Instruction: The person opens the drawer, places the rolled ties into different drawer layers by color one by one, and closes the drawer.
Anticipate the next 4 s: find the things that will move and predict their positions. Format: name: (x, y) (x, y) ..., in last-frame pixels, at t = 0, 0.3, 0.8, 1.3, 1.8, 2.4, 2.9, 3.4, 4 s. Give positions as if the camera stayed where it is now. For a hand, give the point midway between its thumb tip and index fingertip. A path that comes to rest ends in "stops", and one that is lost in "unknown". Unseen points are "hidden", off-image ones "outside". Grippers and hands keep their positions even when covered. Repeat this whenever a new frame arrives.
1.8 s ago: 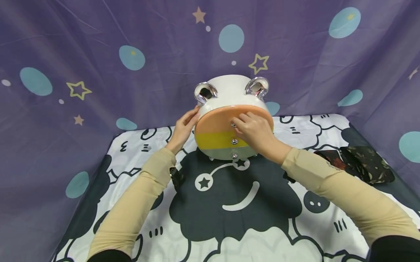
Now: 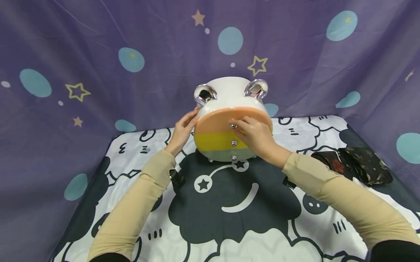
right hand: (226, 128) (228, 129) (231, 137) (230, 142) (229, 144) (228, 145) (228, 146) (229, 149) (230, 153)

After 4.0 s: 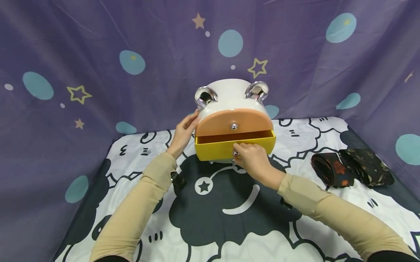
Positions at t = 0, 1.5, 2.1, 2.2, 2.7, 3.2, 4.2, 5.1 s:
yellow drawer: (235, 146) (236, 150) (237, 153) (237, 153) (237, 154) (238, 155) stops
right hand: (230, 155) (232, 164) (234, 168) (234, 169) (234, 172) (235, 176) (236, 181) (235, 182)

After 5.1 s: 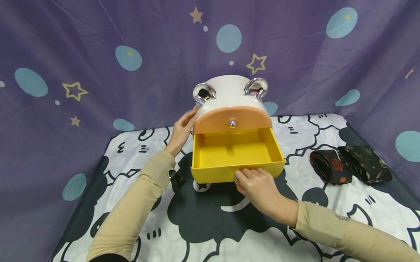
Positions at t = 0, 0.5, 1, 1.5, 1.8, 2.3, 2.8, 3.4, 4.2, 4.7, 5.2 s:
right hand: (234, 180) (233, 182) (233, 181) (243, 185) (250, 186) (264, 188) (274, 187) (285, 181) (301, 168) (313, 160) (321, 157)

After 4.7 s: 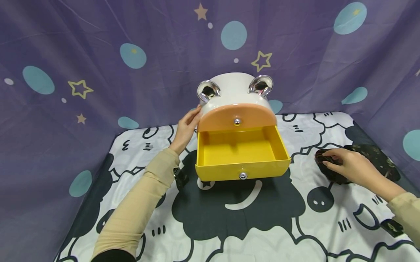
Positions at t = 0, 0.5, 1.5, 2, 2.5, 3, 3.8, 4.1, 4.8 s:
right hand: (319, 159) (327, 156) (330, 158) (325, 158) (324, 159) (323, 159) (320, 160) stops

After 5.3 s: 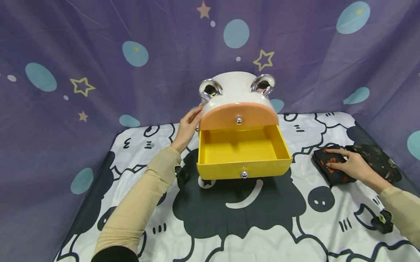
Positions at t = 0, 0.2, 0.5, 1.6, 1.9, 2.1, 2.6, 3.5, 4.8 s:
rolled black tie with orange flowers: (333, 165) (333, 164) (334, 162) (330, 144) (327, 141) (325, 137) (318, 132) (293, 128) (263, 137)
right hand: (321, 157) (323, 156) (324, 152) (320, 135) (319, 131) (318, 127) (309, 123) (284, 122) (249, 136)

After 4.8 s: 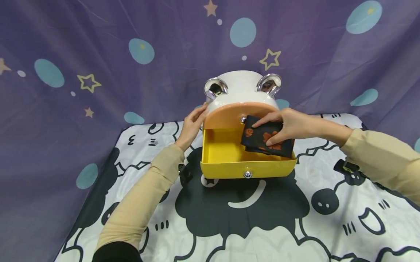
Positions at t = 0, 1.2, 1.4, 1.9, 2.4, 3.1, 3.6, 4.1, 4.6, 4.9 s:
rolled black tie with orange flowers: (268, 137) (253, 146) (251, 145) (248, 148) (246, 150) (247, 150) (248, 150) stops
right hand: (254, 136) (238, 147) (236, 147) (233, 149) (232, 151) (233, 151) (235, 150) (238, 147) (242, 145) (242, 144)

